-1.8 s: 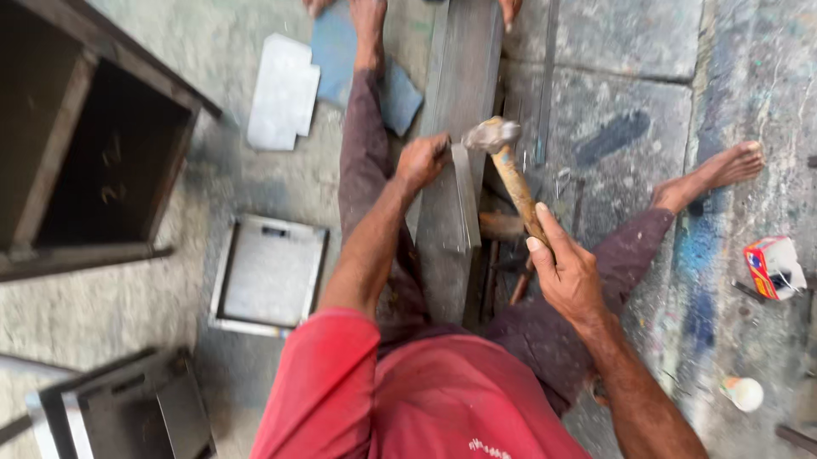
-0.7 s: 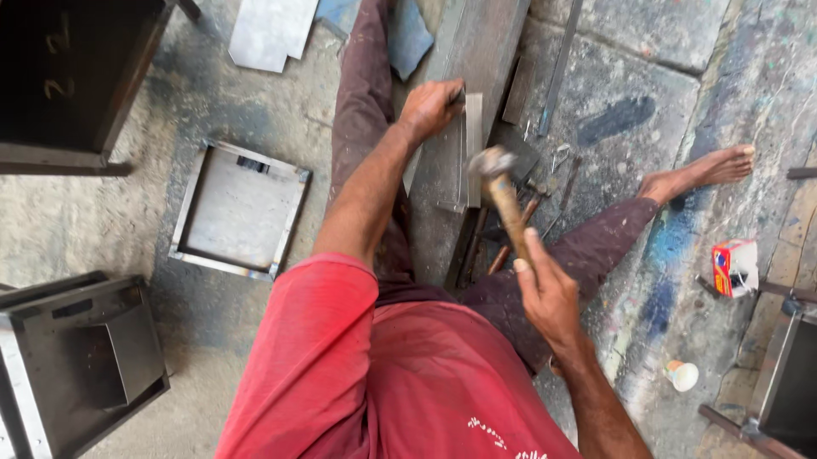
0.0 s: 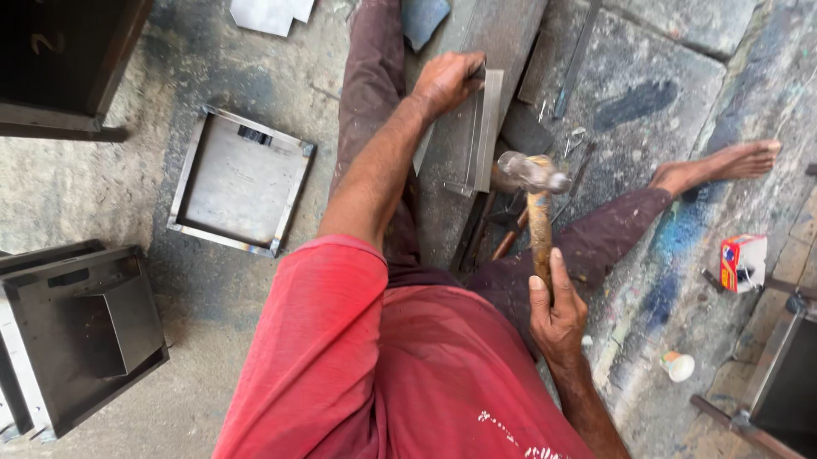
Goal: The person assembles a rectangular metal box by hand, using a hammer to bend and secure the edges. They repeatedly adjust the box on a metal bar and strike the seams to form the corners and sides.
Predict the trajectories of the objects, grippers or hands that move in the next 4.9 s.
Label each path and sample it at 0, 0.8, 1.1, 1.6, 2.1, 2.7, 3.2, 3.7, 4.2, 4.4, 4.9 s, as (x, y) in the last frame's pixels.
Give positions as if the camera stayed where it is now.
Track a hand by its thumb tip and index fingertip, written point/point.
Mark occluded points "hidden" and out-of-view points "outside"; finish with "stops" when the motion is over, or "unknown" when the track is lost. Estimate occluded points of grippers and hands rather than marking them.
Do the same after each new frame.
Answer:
wooden-handled ball-peen hammer: (539, 223) (530, 196) (540, 177) (540, 147) (528, 168) (533, 225) (545, 215) (558, 190) (484, 265) (466, 261) (461, 264)
small folded sheet-metal box: (480, 133) (481, 134) (481, 134) (482, 134) (478, 134) (478, 131) (458, 124) (458, 125) (430, 116) stops
left hand: (482, 85)/(473, 73) (482, 84)/(477, 73) (482, 86)/(477, 73) (480, 85)/(474, 72) (478, 83)/(480, 61) (475, 85)/(471, 73) (428, 80)/(427, 63) (433, 72)/(435, 63) (399, 71)/(394, 57) (409, 50)/(413, 35) (455, 55)/(468, 50)
right hand: (531, 279)/(552, 249) (532, 254)/(550, 224) (538, 237)/(558, 205) (538, 210)/(559, 175) (532, 227)/(551, 195) (527, 276)/(545, 248) (532, 263)/(551, 237) (536, 239)/(554, 214) (480, 304)/(484, 276) (471, 297)/(468, 271) (461, 287)/(454, 268)

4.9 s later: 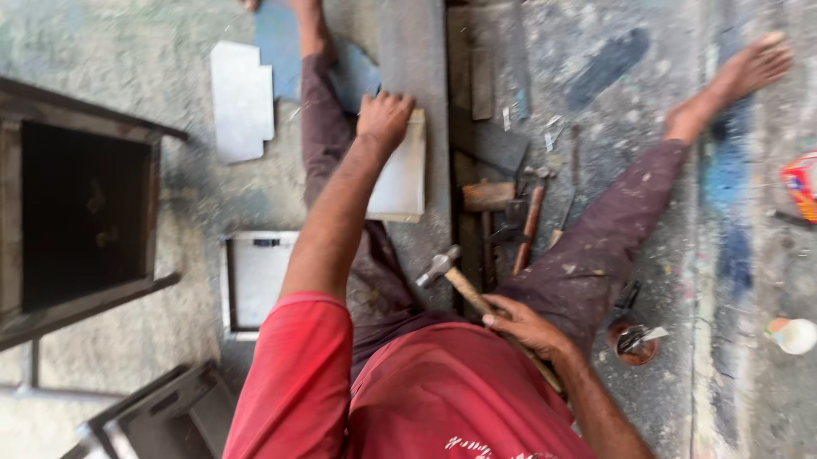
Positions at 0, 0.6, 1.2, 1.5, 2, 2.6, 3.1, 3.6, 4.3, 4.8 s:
wooden-handled ball-peen hammer: (474, 297) (473, 294) (496, 236) (443, 233) (489, 262) (484, 292) (484, 292) (484, 292) (497, 277) (525, 237)
small folded sheet-metal box: (397, 168) (394, 160) (402, 158) (405, 149) (403, 132) (384, 147) (383, 138) (379, 132) stops
wide dark steel chisel: (513, 215) (513, 215) (513, 215) (513, 215) (513, 215) (513, 215) (499, 183) (403, 190) (356, 147) (389, 108)
left hand: (400, 111)/(411, 100) (414, 217)/(421, 200) (427, 214)/(417, 194) (434, 211)/(425, 203) (413, 195)/(421, 185) (398, 216)/(393, 195) (422, 210)/(409, 180) (426, 200)/(420, 159) (355, 146)/(346, 134) (399, 103)/(380, 96)
right hand: (485, 318)/(479, 298) (487, 317)/(482, 299) (510, 274)/(523, 234) (473, 265)/(471, 228) (502, 289)/(502, 259) (490, 210)/(516, 200) (487, 188)/(496, 178) (412, 201)/(414, 171) (504, 299)/(508, 300) (474, 232)/(477, 228)

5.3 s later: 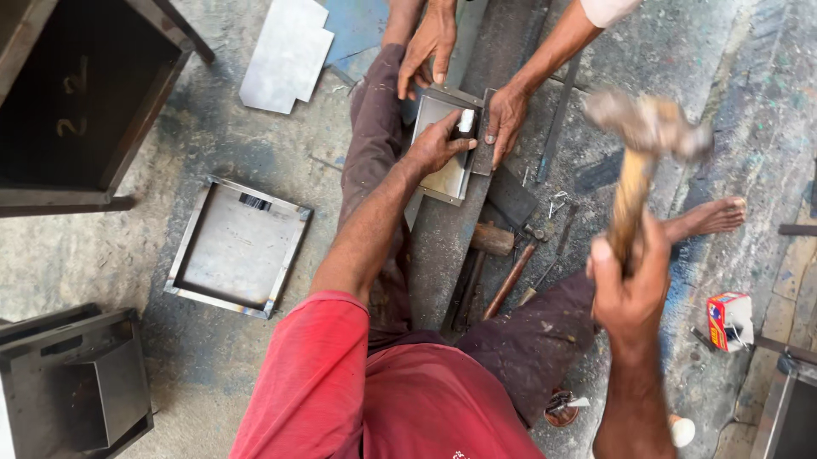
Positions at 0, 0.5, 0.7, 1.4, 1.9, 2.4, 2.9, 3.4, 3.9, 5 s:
wooden-handled ball-peen hammer: (632, 191) (623, 103) (545, 132) (505, 170) (690, 198) (517, 185) (530, 185) (524, 189) (536, 169) (568, 100)
wide dark steel chisel: (466, 126) (468, 126) (468, 126) (451, 139) (446, 146) (450, 153) (452, 154) (454, 158) (455, 148) (462, 125)
left hand: (476, 143)/(471, 111) (477, 144)/(471, 122) (475, 144)/(470, 119) (476, 149)/(476, 123) (458, 168)/(456, 140) (458, 175)/(462, 134) (461, 177)/(463, 143) (466, 176)/(468, 137) (469, 167)/(460, 132) (479, 142)/(476, 110)
right hand: (602, 251)/(639, 215) (620, 187)/(656, 134) (546, 188)/(563, 145) (499, 209)/(506, 168) (612, 245)/(659, 196) (511, 225)/(523, 186) (521, 229)/(540, 188) (520, 233)/(538, 190) (532, 208)/(548, 167) (563, 155)/(576, 106)

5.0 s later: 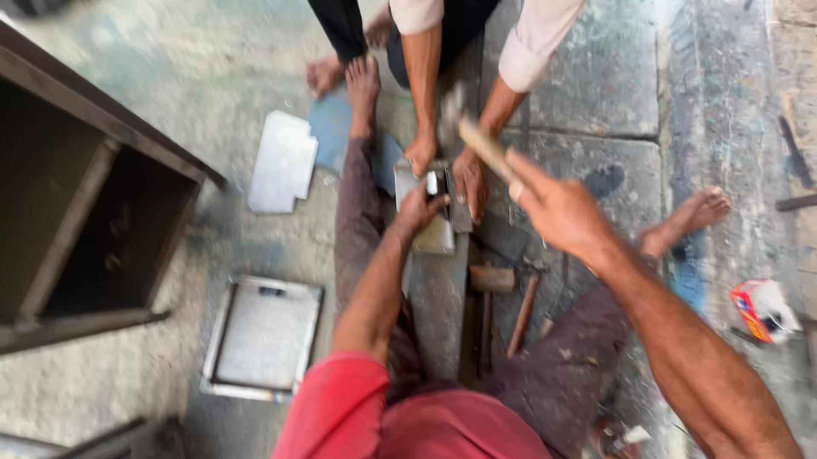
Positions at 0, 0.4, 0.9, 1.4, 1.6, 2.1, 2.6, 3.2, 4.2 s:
wooden-handled ball-peen hammer: (485, 148) (463, 177) (478, 170) (473, 211) (500, 201) (471, 279) (469, 368) stops
small folded sheet-metal box: (425, 208) (425, 208) (425, 208) (425, 208) (425, 208) (425, 208) (425, 208) (425, 208) (409, 216)
wide dark steel chisel: (435, 185) (438, 188) (437, 185) (436, 205) (430, 213) (433, 214) (425, 241) (530, 318) (528, 250)
left hand: (454, 195)/(445, 170) (455, 195)/(443, 168) (457, 196)/(442, 169) (451, 220)/(437, 192) (445, 228)/(434, 203) (440, 209)/(441, 200) (437, 244)/(434, 244) (411, 251)/(408, 243) (390, 221)/(382, 220)
right hand: (510, 189)/(510, 148) (493, 207)/(483, 167) (504, 209)/(500, 168) (498, 250)/(497, 212) (523, 258)/(531, 213) (491, 318)/(495, 282) (487, 342)/(481, 327) (532, 316)/(526, 317) (528, 257)/(528, 252)

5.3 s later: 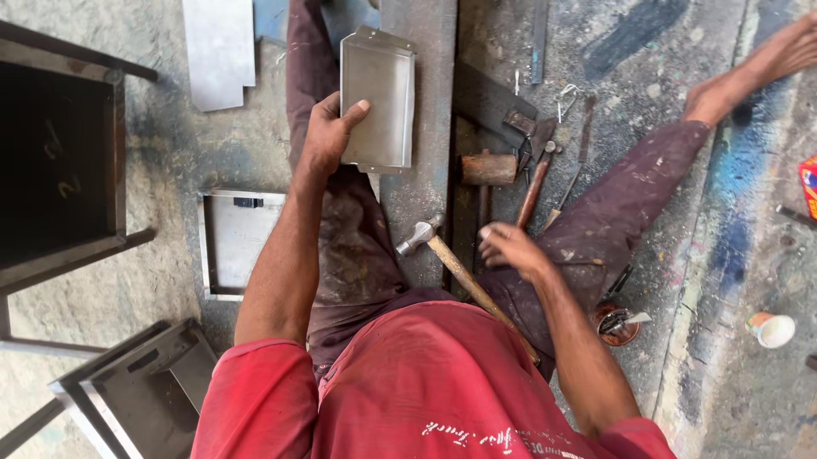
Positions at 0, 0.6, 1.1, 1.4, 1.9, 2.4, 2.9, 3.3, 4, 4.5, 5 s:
wooden-handled ball-peen hammer: (458, 270) (487, 199) (457, 193) (452, 187) (443, 170) (457, 143) (459, 106) (464, 98) (500, 110) (463, 85) (473, 109)
small folded sheet-metal box: (378, 102) (407, 103) (402, 109) (407, 108) (407, 105) (413, 104) (420, 103) (423, 101) (388, 105) (388, 104) (414, 106)
left hand: (367, 103)/(369, 96) (393, 95)/(386, 83) (390, 107)/(380, 70) (393, 106)/(387, 65) (396, 104)/(388, 69) (404, 105)/(395, 66) (407, 107)/(399, 65) (406, 104)/(400, 65) (378, 98)/(371, 93) (379, 100)/(371, 96) (403, 103)/(395, 96)
right hand: (478, 230)/(473, 230) (500, 238)/(507, 213) (478, 234)/(480, 206) (475, 228)/(476, 200) (469, 212)/(471, 183) (477, 184)/(480, 155) (486, 147)/(488, 115) (495, 131)/(492, 99) (515, 160)/(526, 127) (482, 139)/(491, 104) (488, 159)/(497, 126)

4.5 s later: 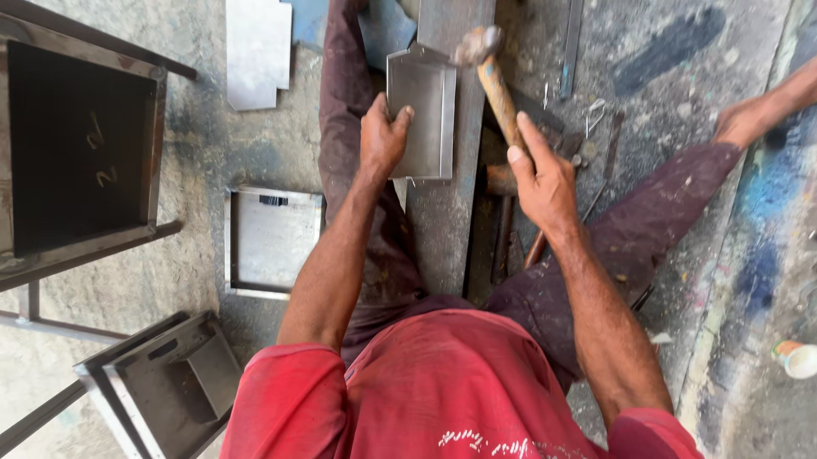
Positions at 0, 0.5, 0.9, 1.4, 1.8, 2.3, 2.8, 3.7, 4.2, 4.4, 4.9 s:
wooden-handled ball-peen hammer: (499, 98) (504, 122) (492, 118) (490, 114) (485, 131) (480, 153) (474, 169) (467, 193) (521, 230) (524, 216) (488, 219)
small folded sheet-metal box: (420, 113) (443, 116) (432, 114) (437, 109) (442, 106) (441, 103) (438, 105) (438, 109) (413, 131) stops
left hand: (411, 108)/(402, 104) (433, 113)/(426, 105) (421, 106)/(413, 98) (425, 102)/(416, 91) (430, 97)/(423, 90) (431, 98)/(424, 91) (428, 94)/(421, 93) (431, 103)/(426, 73) (411, 128)/(391, 113) (421, 127)/(388, 108) (418, 131)/(385, 109)
right hand: (512, 152)/(523, 118) (516, 172)/(528, 140) (509, 164)/(516, 131) (507, 163)/(513, 130) (504, 173)/(509, 142) (499, 193)/(503, 163) (491, 210)/(497, 180) (490, 229)/(489, 197) (526, 272)/(534, 243) (531, 260)/(543, 230) (495, 257)/(505, 229)

